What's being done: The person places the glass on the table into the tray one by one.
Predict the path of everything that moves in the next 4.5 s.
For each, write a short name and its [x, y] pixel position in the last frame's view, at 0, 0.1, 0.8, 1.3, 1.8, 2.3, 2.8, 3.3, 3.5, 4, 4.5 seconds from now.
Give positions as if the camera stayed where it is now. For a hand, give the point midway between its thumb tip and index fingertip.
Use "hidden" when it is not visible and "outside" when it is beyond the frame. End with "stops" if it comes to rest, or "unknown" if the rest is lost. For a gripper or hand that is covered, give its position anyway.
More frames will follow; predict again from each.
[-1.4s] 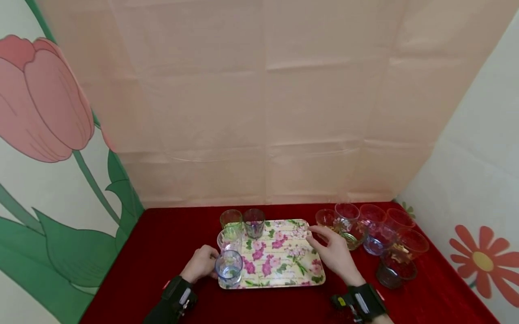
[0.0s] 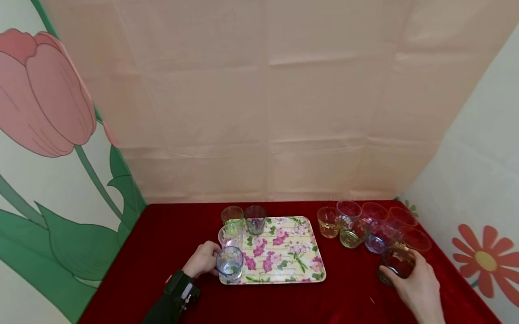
smoky gray glass: [396, 265] [396, 265] [396, 265] [396, 261] [373, 246] [337, 237] [297, 232] [272, 235] [267, 236] [259, 239] [257, 239]
right hand: [410, 258] [411, 259] [412, 258] [407, 247] [380, 235] [342, 226] [303, 226] [279, 230] [274, 231] [269, 235] [268, 235]

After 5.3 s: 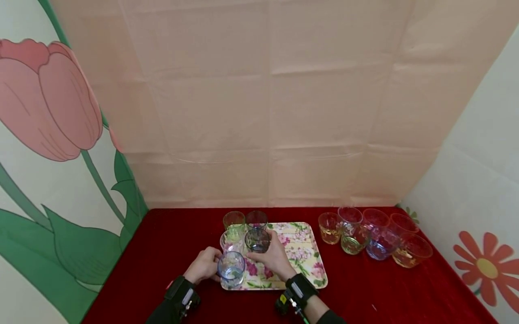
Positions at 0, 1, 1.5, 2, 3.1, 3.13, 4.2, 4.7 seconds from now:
right hand: [269, 241] [283, 243] [309, 235] [344, 225] [425, 234] [426, 236] [433, 245] [439, 246]

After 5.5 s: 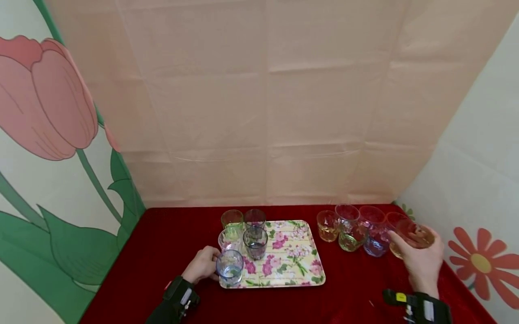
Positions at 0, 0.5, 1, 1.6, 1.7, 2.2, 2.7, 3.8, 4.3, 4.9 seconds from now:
amber glass: [412, 239] [383, 232] [357, 233] [320, 240] [312, 242] [285, 249] [276, 257] [260, 266] stops
right hand: [422, 227] [389, 220] [364, 222] [326, 231] [318, 235] [291, 244] [282, 253] [270, 265] [269, 266] [285, 264]

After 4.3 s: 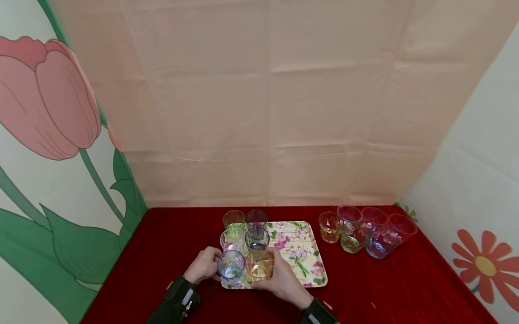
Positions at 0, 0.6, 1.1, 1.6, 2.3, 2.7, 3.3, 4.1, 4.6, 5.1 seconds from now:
pale blue glass: [382, 242] [382, 242] [382, 242] [382, 242] [382, 242] [383, 241] [383, 241] [394, 237] [386, 235] [351, 228]
right hand: [271, 267] [287, 265] [320, 239] [356, 227] [404, 232] [404, 237] [400, 237] [411, 229] [397, 222] [359, 215]

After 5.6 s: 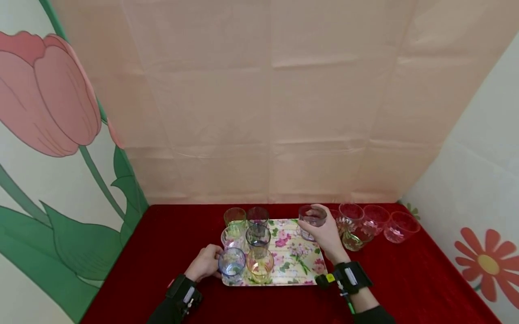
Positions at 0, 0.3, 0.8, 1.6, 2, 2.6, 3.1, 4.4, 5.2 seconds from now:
pale blue glass: [311, 221] [301, 220] [289, 220] [281, 220] stops
right hand: [318, 212] [308, 212] [298, 213] [291, 217] [290, 218] [291, 216] [303, 217] [356, 215] [369, 228]

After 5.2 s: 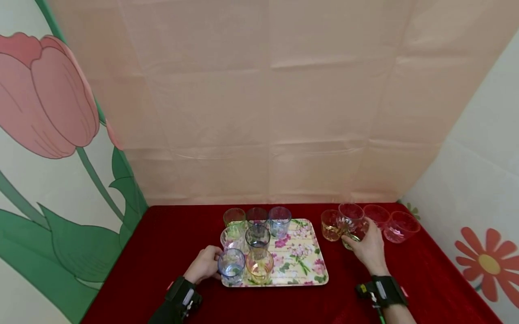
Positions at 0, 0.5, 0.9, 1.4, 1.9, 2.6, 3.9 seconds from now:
light green glass: [354, 234] [361, 233] [364, 231] [347, 227] [324, 227] [292, 237] [284, 240]
right hand: [369, 228] [375, 226] [373, 221] [354, 218] [330, 220] [299, 233] [295, 239]

